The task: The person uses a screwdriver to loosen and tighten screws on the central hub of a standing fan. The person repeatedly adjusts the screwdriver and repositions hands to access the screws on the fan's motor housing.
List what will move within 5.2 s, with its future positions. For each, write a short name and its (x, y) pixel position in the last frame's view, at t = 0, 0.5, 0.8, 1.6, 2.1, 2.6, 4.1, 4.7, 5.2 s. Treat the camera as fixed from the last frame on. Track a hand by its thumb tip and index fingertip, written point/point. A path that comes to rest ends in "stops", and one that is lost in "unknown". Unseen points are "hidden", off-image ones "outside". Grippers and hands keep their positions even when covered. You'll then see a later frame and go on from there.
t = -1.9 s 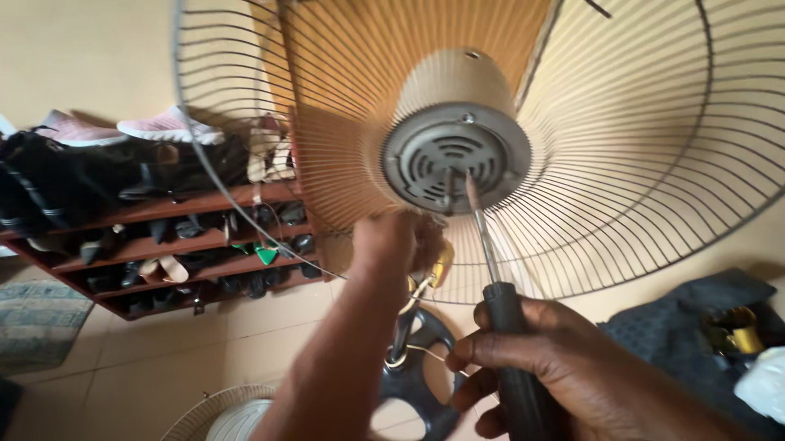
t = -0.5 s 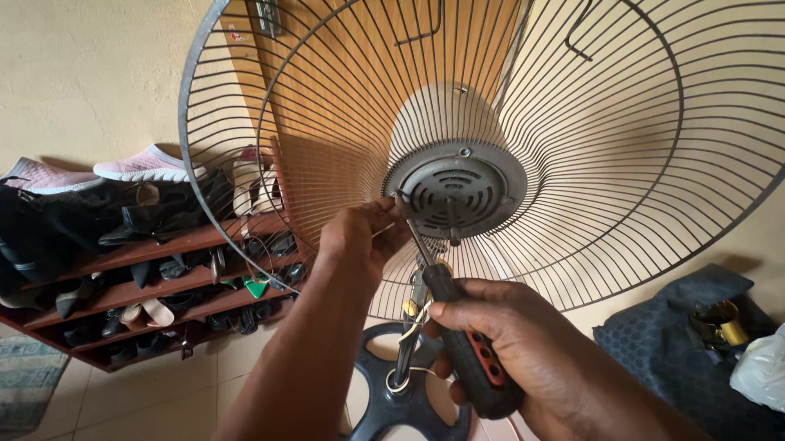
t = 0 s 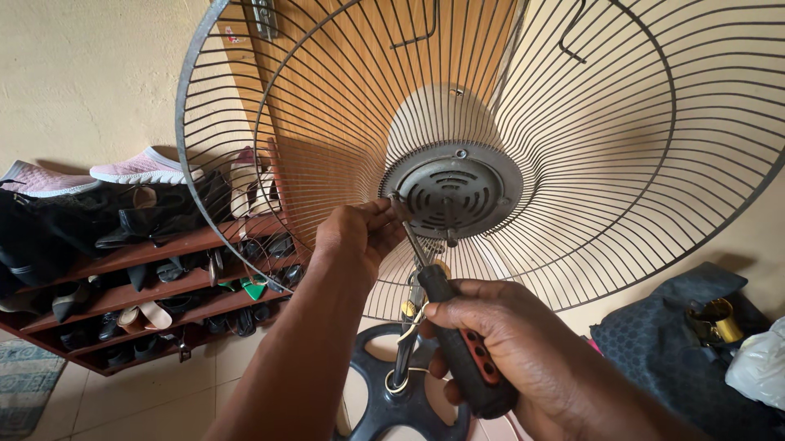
black and red screwdriver: (444, 300) (440, 300) (442, 302) (441, 298) (433, 300) (417, 310) (437, 318) (433, 316) (431, 305)
left hand: (369, 211)/(387, 202) (371, 215)/(390, 203) (372, 216)/(390, 201) (376, 213)/(394, 201) (371, 213)/(389, 204) (377, 215)/(392, 204) (211, 241)/(205, 239) (401, 217)/(404, 232) (399, 208)/(404, 215)
right hand: (436, 306)/(428, 331) (434, 314)/(430, 338) (433, 318)/(428, 341) (431, 314)/(427, 334) (423, 319)/(421, 333) (431, 295)/(394, 317) (434, 324)/(428, 348) (444, 316)/(428, 349) (458, 319)/(412, 354)

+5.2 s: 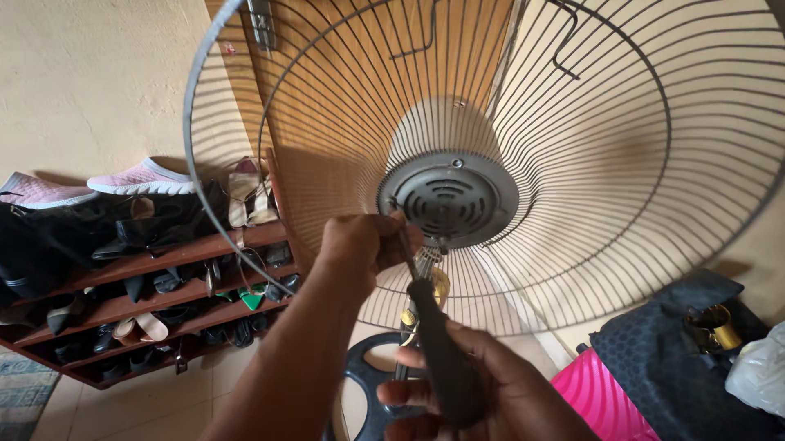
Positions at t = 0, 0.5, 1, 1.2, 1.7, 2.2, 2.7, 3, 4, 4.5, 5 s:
black and red screwdriver: (427, 309) (402, 313) (395, 316) (389, 317) (374, 313) (374, 314) (389, 318) (387, 312) (396, 305) (389, 301) (380, 279)
left hand: (395, 215)/(400, 221) (385, 213)/(404, 213) (387, 211)/(407, 218) (403, 223)/(399, 232) (387, 220)/(399, 224) (395, 258)/(388, 262) (405, 284)/(385, 299) (397, 273)/(396, 294) (394, 265)/(403, 276) (382, 285)/(384, 303) (409, 296)/(382, 301)
right hand: (454, 322)/(410, 358) (424, 329)/(384, 353) (373, 336)/(378, 366) (371, 349)/(365, 365) (388, 337)/(357, 352) (369, 334)/(361, 366) (387, 337)/(377, 367) (410, 335)/(360, 350) (395, 247)/(384, 255) (385, 245)/(377, 251) (379, 248)/(376, 256)

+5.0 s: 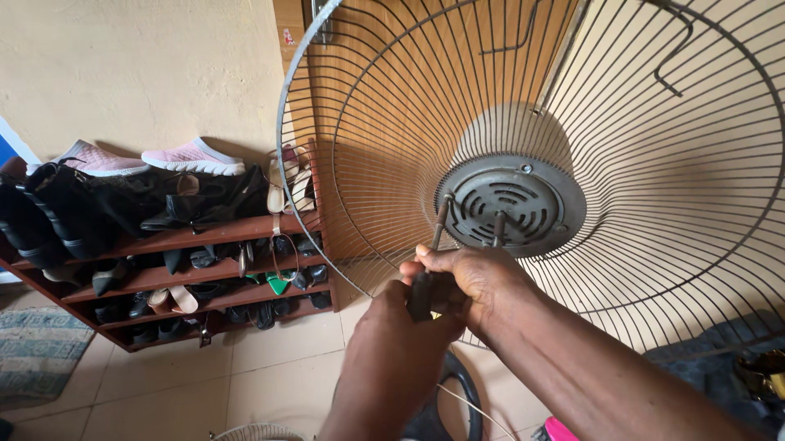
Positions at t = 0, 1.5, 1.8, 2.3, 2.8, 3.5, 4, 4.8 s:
black and red screwdriver: (424, 282) (414, 267) (410, 273) (411, 277) (407, 276) (440, 306) (431, 276) (411, 297)
small metal screw: (449, 197) (456, 199) (455, 198) (453, 200) (448, 198) (462, 214) (451, 193) (449, 198)
left hand: (458, 303)/(426, 304) (426, 280)/(401, 293) (400, 317)/(391, 282) (409, 314)/(397, 298) (410, 303)/(392, 290) (448, 343)/(422, 337) (444, 294)/(427, 312) (400, 285)/(400, 304)
right hand: (424, 250)/(419, 258) (433, 236)/(427, 238) (436, 233)/(431, 241) (512, 220)/(525, 241) (509, 221)/(497, 240) (521, 239)/(517, 245) (456, 215)/(446, 220) (421, 315)/(387, 334)

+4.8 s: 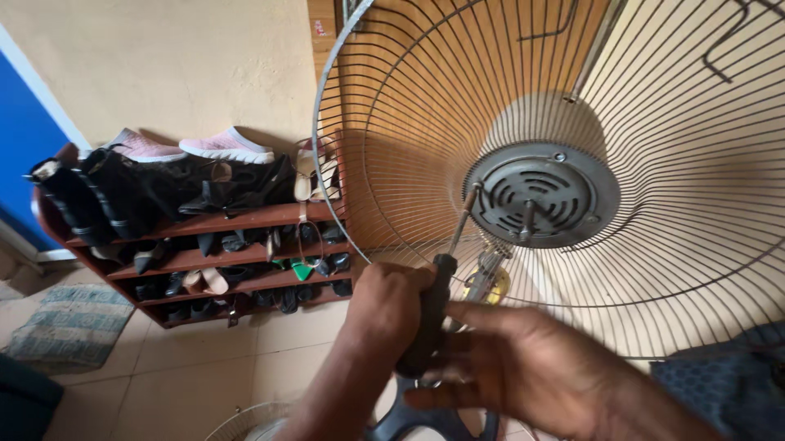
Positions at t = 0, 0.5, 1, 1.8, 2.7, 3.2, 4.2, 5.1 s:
black and red screwdriver: (437, 284) (451, 270) (451, 283) (444, 280) (447, 288) (446, 281) (467, 285) (467, 293)
small metal screw: (477, 186) (487, 183) (481, 181) (484, 182) (480, 190) (497, 193) (478, 186) (486, 186)
left hand: (425, 272)/(425, 291) (457, 274)/(422, 281) (454, 261)/(451, 299) (464, 256)/(465, 284) (470, 268)/(431, 268) (464, 267)/(428, 275) (488, 298)/(447, 297) (478, 299)/(431, 291)
right hand: (450, 299)/(415, 318) (428, 319)/(428, 342) (441, 301)/(415, 316) (444, 296)/(412, 315) (433, 307)/(427, 330) (417, 305)/(413, 332) (456, 321)/(427, 328) (456, 336)/(437, 350)

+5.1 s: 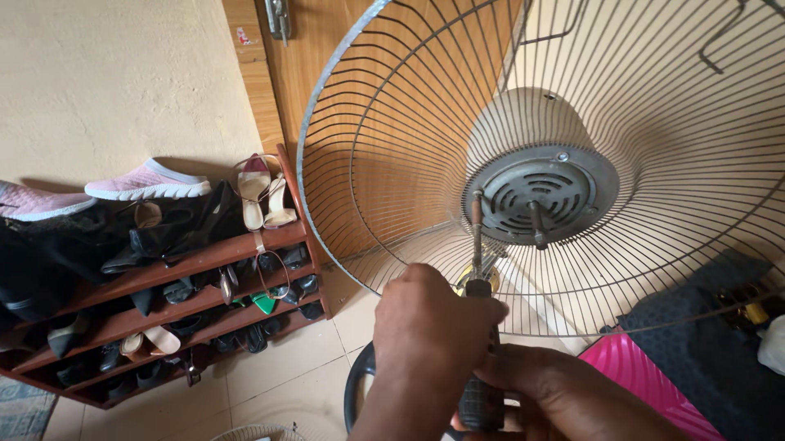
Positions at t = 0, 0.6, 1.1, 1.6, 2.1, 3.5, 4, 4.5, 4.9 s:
black and red screwdriver: (478, 306) (495, 317) (505, 310) (493, 317) (526, 281) (501, 284) (528, 287) (507, 304) (521, 305)
standing fan with wire guard: (540, 196) (540, 196) (537, 195) (535, 199) (542, 174) (540, 203) stops
small metal screw: (477, 194) (475, 195) (477, 193) (474, 195) (487, 172) (481, 201) (478, 200) (475, 205) (480, 201)
left hand: (491, 311)/(437, 310) (439, 245)/(419, 239) (317, 167)/(303, 150) (307, 154)/(299, 150) (296, 109)/(296, 113) (326, 162)/(332, 157) (321, 166)/(331, 163) (322, 172)/(325, 165) (322, 177)/(326, 171)
right hand: (483, 356)/(462, 374) (519, 340)/(471, 346) (532, 335)/(471, 342) (521, 324)/(457, 344) (536, 280)/(507, 305) (489, 272)/(493, 294) (512, 315)/(534, 299) (520, 291)/(495, 321) (530, 294)/(496, 317)

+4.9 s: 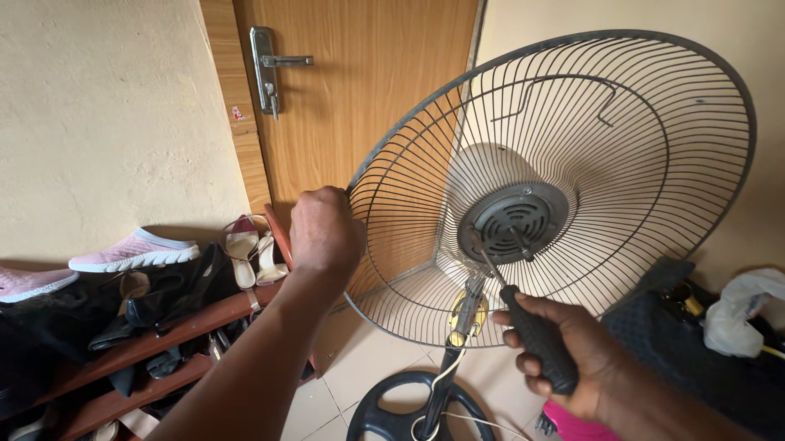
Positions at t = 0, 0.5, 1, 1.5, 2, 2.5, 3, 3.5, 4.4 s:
black and red screwdriver: (518, 306) (513, 292) (525, 313) (501, 304) (499, 312) (491, 307) (497, 303) (511, 308) (501, 300)
left hand: (343, 221)/(345, 215) (350, 226)/(348, 219) (349, 226)/(350, 219) (350, 237)/(343, 240) (557, 358)/(483, 347) (538, 328)/(466, 320) (363, 151)/(354, 136) (359, 193)/(351, 154) (362, 211)/(340, 157)
right hand: (523, 295)/(499, 321) (503, 284)/(506, 308) (506, 330)/(536, 348) (517, 302)/(499, 317) (506, 308)/(492, 317) (496, 303)/(485, 314) (507, 284)/(488, 317) (531, 308)/(506, 321) (502, 293)/(491, 311)

